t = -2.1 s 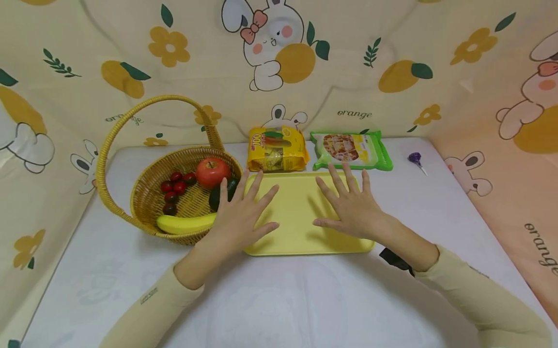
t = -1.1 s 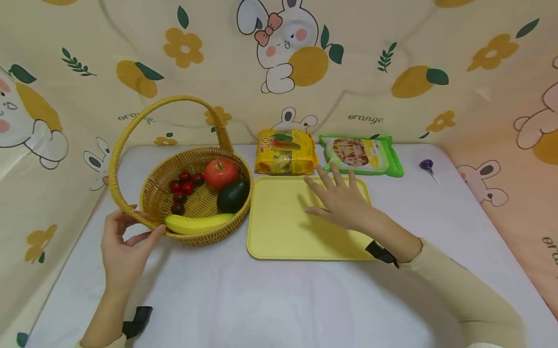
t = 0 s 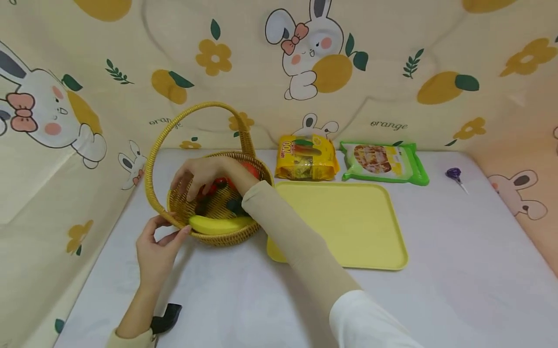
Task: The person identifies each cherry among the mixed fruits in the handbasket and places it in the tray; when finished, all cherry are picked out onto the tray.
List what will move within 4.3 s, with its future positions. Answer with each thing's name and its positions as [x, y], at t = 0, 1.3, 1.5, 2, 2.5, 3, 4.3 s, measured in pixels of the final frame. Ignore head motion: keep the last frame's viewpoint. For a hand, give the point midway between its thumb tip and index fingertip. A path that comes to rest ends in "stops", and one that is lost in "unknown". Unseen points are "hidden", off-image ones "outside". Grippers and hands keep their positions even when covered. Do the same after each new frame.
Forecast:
dark red cherry: hidden [190, 194] [218, 170] [289, 178] [287, 189] [284, 194] [285, 195]
right hand: [185, 195] [195, 198] [219, 175] [289, 181] [289, 193] [287, 197] [195, 189]

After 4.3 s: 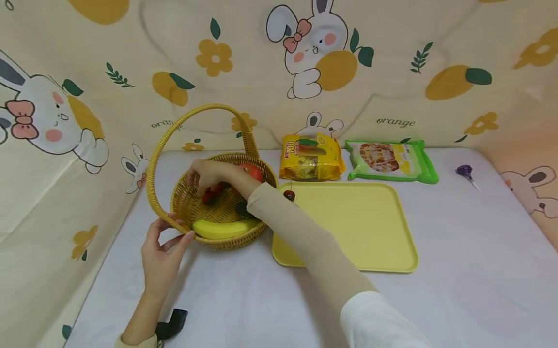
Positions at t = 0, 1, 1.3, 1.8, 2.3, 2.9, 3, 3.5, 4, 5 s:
red cherry: [208, 198] [200, 203] [195, 196] [283, 176] [311, 194] [312, 196] stops
right hand: [199, 192] [205, 207] [199, 197] [282, 181] [312, 197] [309, 192] [298, 179] [205, 163] [203, 177] [211, 200]

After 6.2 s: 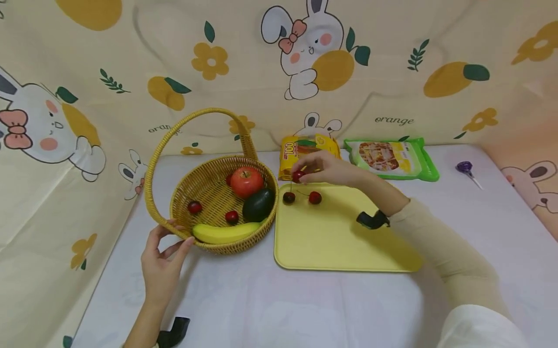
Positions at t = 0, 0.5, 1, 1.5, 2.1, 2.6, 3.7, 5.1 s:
red cherry: [298, 177] [342, 193] stops
red cherry: [232, 217] [232, 217] [232, 217] [232, 217] [232, 217] [225, 222] [213, 212] [310, 216]
right hand: [300, 178] [341, 195] [324, 184] [206, 197] [215, 216] [227, 223] [217, 216] [312, 219]

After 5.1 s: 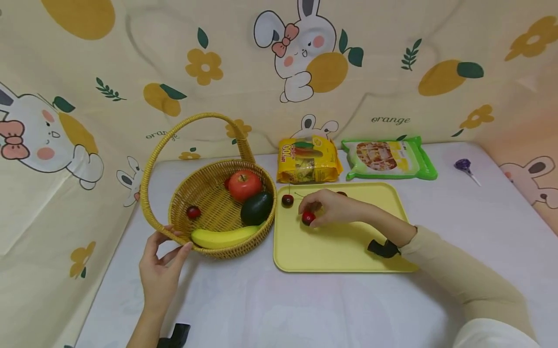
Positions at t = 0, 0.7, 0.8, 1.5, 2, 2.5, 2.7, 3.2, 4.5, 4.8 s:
red cherry: [227, 184] [227, 184] [227, 184] hidden hidden [219, 209] [218, 212] [214, 219] [318, 214] [324, 221]
right hand: [310, 221] [304, 224] [304, 224] [211, 184] [202, 185] [204, 196] [210, 207] [219, 218] [319, 215] [327, 223]

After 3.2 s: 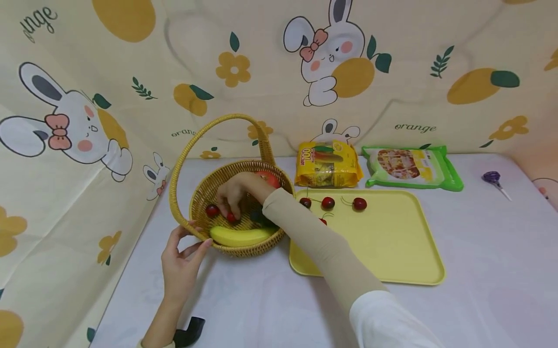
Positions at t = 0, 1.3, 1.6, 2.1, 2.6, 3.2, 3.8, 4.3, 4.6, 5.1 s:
red cherry: [233, 217] [337, 219] [343, 226] stops
right hand: [238, 217] [338, 220] [346, 228] [347, 226] [348, 225] [243, 180] [206, 202] [214, 215] [219, 222] [217, 219]

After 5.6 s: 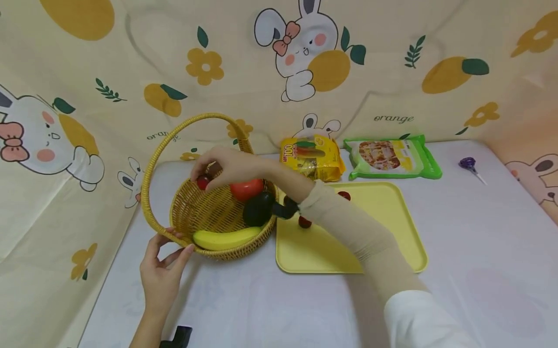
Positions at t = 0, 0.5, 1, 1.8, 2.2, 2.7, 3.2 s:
red cherry: [203, 183] [303, 219] [318, 239] stops
right hand: [207, 189] [303, 221] [320, 241] [322, 242] [322, 240] [325, 237] [329, 208]

